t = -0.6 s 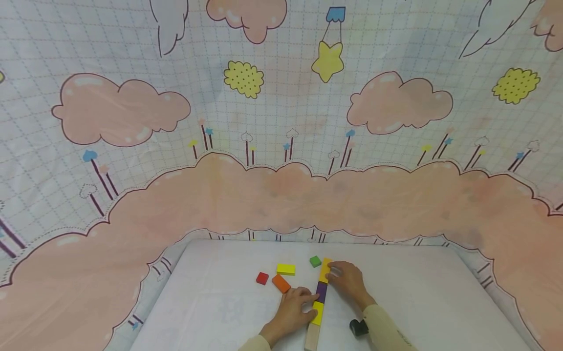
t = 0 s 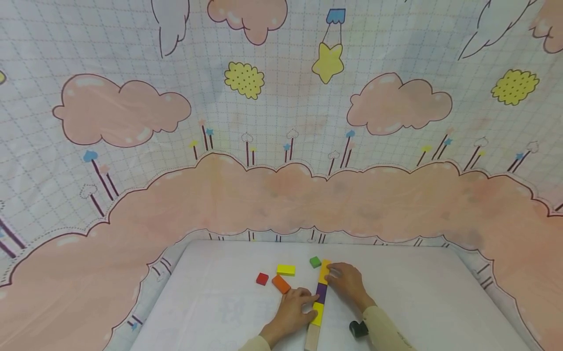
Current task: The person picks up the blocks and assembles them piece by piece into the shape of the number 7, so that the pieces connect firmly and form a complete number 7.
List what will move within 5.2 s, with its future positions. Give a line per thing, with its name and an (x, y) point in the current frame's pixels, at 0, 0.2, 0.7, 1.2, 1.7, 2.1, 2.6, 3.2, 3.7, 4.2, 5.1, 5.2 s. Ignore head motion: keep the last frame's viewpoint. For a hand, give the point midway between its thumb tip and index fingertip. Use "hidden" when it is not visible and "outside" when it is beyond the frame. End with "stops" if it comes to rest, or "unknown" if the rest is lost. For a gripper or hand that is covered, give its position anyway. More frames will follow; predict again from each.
left hand: (314, 304) (314, 304) (313, 304) (314, 305) (314, 304) (311, 295) (314, 283) stops

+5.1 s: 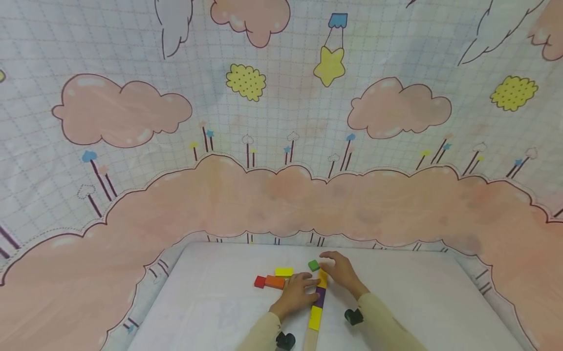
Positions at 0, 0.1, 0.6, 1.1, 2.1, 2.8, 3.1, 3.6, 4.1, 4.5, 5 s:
small green square block: (313, 265) (313, 265) (313, 265) (313, 265) (312, 262) (312, 259) (315, 257) (321, 257) (324, 258) stops

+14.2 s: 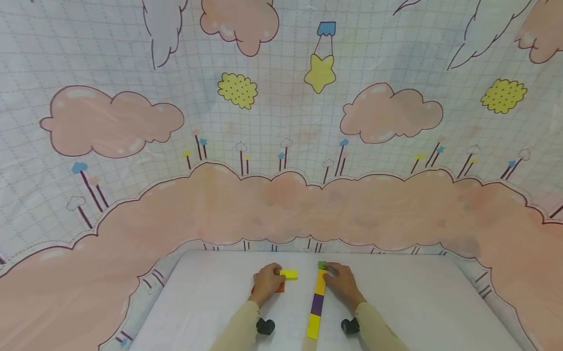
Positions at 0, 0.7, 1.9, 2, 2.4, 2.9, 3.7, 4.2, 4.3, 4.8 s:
yellow rectangular block: (289, 274) (299, 270) (305, 265) (305, 265) (307, 265) stops
left hand: (278, 273) (288, 269) (294, 266) (294, 266) (295, 265) (296, 266) (297, 266) (296, 266) (296, 265) (292, 260)

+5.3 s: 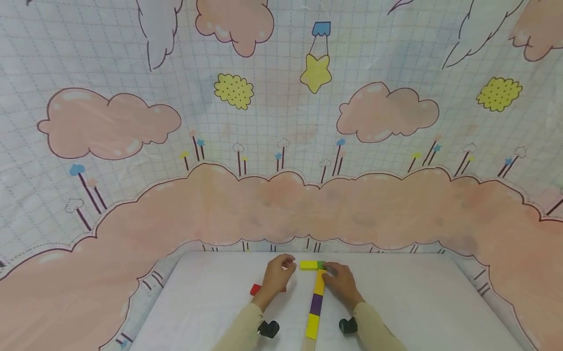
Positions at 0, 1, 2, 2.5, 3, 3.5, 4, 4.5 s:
orange rectangular block: (283, 289) (283, 289) (276, 285) (277, 283) (279, 279) (283, 275) (285, 271) (288, 267)
left hand: (290, 261) (272, 279) (265, 286) (266, 285) (269, 280) (273, 275) (276, 272) (277, 267)

